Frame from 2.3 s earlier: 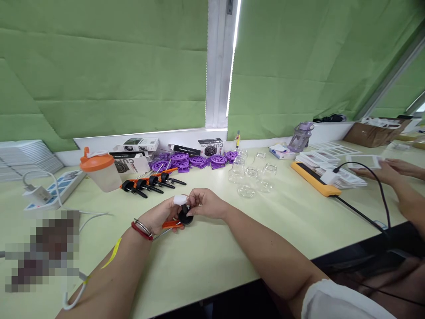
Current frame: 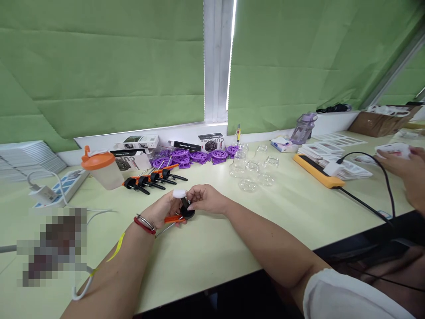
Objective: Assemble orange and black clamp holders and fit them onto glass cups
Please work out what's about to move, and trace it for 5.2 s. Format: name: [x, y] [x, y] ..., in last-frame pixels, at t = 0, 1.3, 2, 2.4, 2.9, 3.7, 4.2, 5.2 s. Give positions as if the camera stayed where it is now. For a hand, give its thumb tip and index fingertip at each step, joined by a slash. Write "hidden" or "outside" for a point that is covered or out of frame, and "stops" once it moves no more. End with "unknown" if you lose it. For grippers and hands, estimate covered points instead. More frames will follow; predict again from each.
orange and black clamp holder: [185, 211] [185, 211] [185, 210] [185, 211] [185, 211] [186, 211] [186, 205] [199, 169]
left hand: [188, 192]/[194, 200] [186, 191]/[191, 202] [186, 192]/[194, 200] [187, 191]/[193, 200] [185, 190]/[192, 201] [184, 187]/[194, 202] [192, 193]/[192, 199] [166, 182]/[164, 191]
right hand: [188, 212]/[190, 202] [187, 211]/[189, 201] [187, 211]/[188, 202] [187, 210]/[188, 201] [186, 209]/[187, 200] [186, 207]/[185, 199] [188, 199]/[188, 192] [209, 175]/[207, 177]

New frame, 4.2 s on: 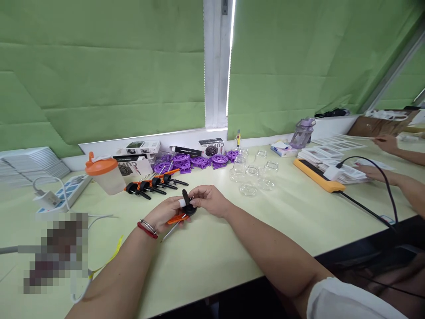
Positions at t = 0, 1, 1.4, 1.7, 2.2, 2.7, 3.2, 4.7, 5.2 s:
orange and black clamp holder: [187, 210] [200, 174] [192, 179] [190, 178] [189, 177] [189, 177] [189, 176] [195, 185] [198, 191]
orange and black clamp holder: [156, 183] [156, 183] [156, 183] [156, 183] [156, 183] [156, 183] [155, 184] [158, 196] [162, 204]
orange and black clamp holder: [132, 188] [132, 188] [132, 188] [132, 188] [132, 188] [130, 187] [128, 188] [127, 203] [130, 212]
left hand: [193, 198]/[193, 204] [167, 187]/[166, 196] [163, 189]/[162, 195] [164, 191]/[164, 194] [164, 193]/[166, 193] [149, 192]/[137, 185] [160, 187]/[151, 176] [156, 198]/[157, 187] [160, 205]/[161, 193]
right hand: [189, 204]/[189, 197] [210, 180]/[208, 182] [203, 179]/[204, 182] [200, 178]/[201, 180] [201, 180]/[201, 178] [200, 182]/[206, 169] [189, 192]/[183, 179] [187, 196]/[187, 196] [194, 203]/[191, 194]

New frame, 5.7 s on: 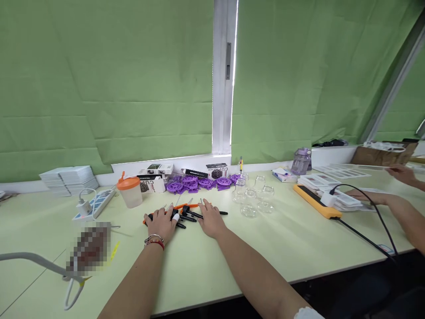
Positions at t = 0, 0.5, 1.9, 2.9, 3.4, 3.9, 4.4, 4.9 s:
orange and black clamp holder: [204, 209] [204, 209] [208, 204] [172, 214] [173, 215] [173, 223] [178, 227] [184, 227]
clear glass cup: [249, 206] [249, 206] [249, 206] [243, 198] [233, 198] [225, 213] [223, 225] [218, 227]
left hand: [173, 216]/[173, 206] [176, 215]/[172, 206] [173, 212]/[172, 203] [174, 206]/[174, 211] [175, 207]/[176, 212] [174, 209]/[176, 216] [177, 215]/[178, 221] [184, 216]/[186, 221]
right hand: [199, 219]/[199, 204] [199, 219]/[200, 203] [222, 206]/[218, 205] [236, 203]/[252, 193] [226, 207]/[239, 193] [226, 229]/[229, 204] [233, 218]/[231, 210] [227, 219]/[225, 212]

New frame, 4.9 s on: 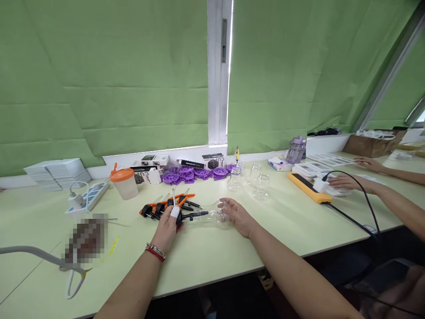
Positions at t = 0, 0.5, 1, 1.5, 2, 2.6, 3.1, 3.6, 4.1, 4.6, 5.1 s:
clear glass cup: [214, 215] [206, 214] [205, 213] [202, 213] stops
right hand: [223, 208]/[221, 201] [215, 208]/[213, 201] [214, 205]/[211, 199] [212, 209]/[210, 196] [212, 212]/[209, 196] [209, 212]/[208, 196] [210, 213]/[209, 197] [210, 212]/[209, 197] [210, 213]/[209, 197] [210, 213]/[207, 199] [210, 213]/[207, 201]

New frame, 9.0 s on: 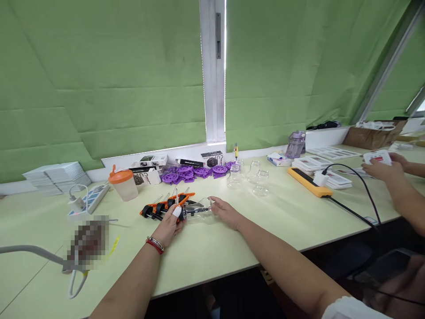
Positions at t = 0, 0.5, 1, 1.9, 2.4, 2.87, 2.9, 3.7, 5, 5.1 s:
orange and black clamp holder: [181, 214] [182, 214] [181, 213] [183, 213] [185, 211] [188, 208] [189, 207] [212, 167] stops
orange and black clamp holder: [183, 199] [183, 199] [183, 199] [183, 199] [183, 199] [183, 199] [183, 199] [183, 199] [178, 212] [178, 210]
clear glass cup: [201, 209] [201, 209] [201, 208] [203, 211] [202, 210] [206, 209] [206, 208] [213, 180] stops
right hand: [210, 206]/[207, 198] [210, 206]/[207, 198] [209, 210]/[207, 198] [210, 203]/[207, 199] [211, 203]/[209, 196] [206, 222]/[207, 196] [207, 219]/[210, 195] [209, 185]/[217, 177] [209, 205]/[212, 188] [226, 187]/[241, 171]

